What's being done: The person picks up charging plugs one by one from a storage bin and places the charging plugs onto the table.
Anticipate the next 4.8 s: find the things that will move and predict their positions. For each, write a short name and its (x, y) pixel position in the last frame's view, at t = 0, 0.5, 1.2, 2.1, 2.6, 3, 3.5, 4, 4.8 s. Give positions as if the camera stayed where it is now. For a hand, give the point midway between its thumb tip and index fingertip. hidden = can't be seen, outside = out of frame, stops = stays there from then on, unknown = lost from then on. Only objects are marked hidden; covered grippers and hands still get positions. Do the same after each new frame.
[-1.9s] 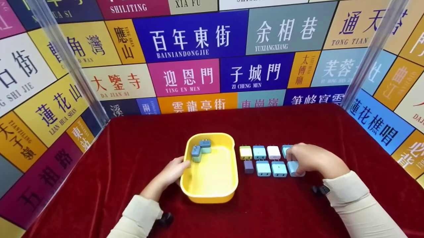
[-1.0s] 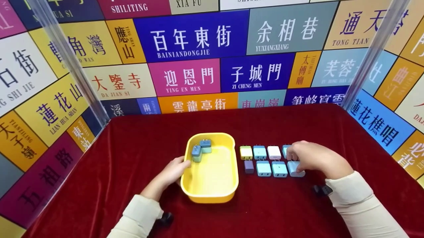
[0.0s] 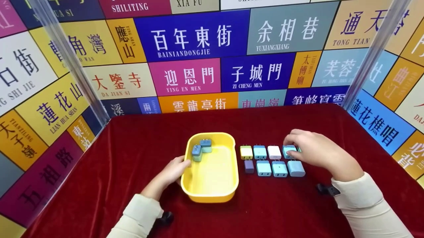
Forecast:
blue two-tone charging plug: (196, 153) (196, 153) (196, 153) (196, 153) (196, 153) (196, 156) (197, 158) (202, 161) (213, 167)
right hand: (291, 148) (276, 152) (244, 155) (222, 146) (205, 151) (199, 152) (200, 155) (202, 155) (214, 162)

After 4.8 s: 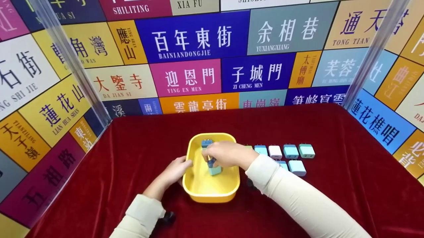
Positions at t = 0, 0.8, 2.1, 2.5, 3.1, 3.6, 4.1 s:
blue two-tone charging plug: (214, 167) (216, 174) (216, 179) (216, 180) (218, 172) (228, 166) (246, 160)
right hand: (215, 162) (216, 166) (222, 172) (222, 176) (221, 170) (230, 165) (246, 158)

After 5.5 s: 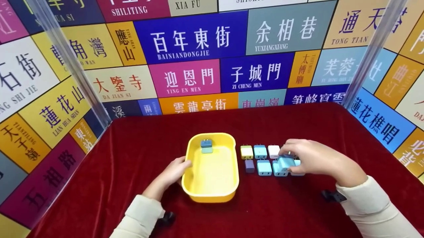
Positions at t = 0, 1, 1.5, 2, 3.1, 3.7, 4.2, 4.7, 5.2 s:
blue two-tone charging plug: (286, 163) (312, 158) (313, 161) (313, 165) stops
right hand: (288, 161) (311, 154) (314, 157) (314, 161) (313, 163) (314, 164) (315, 160) (305, 155) (286, 151)

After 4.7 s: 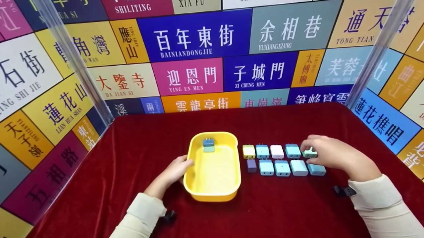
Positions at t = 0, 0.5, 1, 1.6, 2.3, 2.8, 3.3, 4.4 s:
blue two-tone charging plug: (209, 145) (209, 145) (209, 145) (209, 145) (209, 145) (209, 145) (208, 150) (212, 164)
right hand: (308, 155) (289, 151) (266, 147) (236, 142) (216, 144) (211, 146) (212, 147) (213, 160)

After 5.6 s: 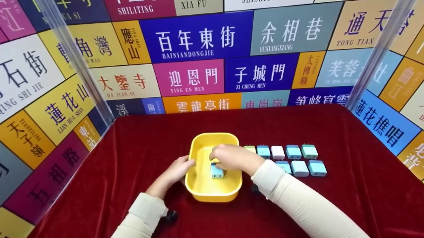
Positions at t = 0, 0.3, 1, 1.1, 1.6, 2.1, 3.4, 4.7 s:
blue two-tone charging plug: (217, 171) (217, 172) (215, 174) (215, 176) (216, 176) (219, 176) (238, 177) (261, 173)
right hand: (217, 161) (217, 164) (219, 169) (220, 170) (221, 173) (224, 173) (240, 174) (261, 169)

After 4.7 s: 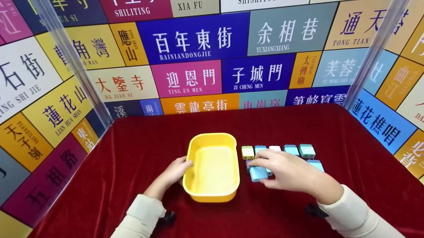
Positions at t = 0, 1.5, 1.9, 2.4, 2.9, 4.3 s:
blue two-tone charging plug: (258, 173) (256, 181) (255, 185) stops
right hand: (259, 168) (258, 178) (256, 183) (255, 184) (254, 184) (273, 144)

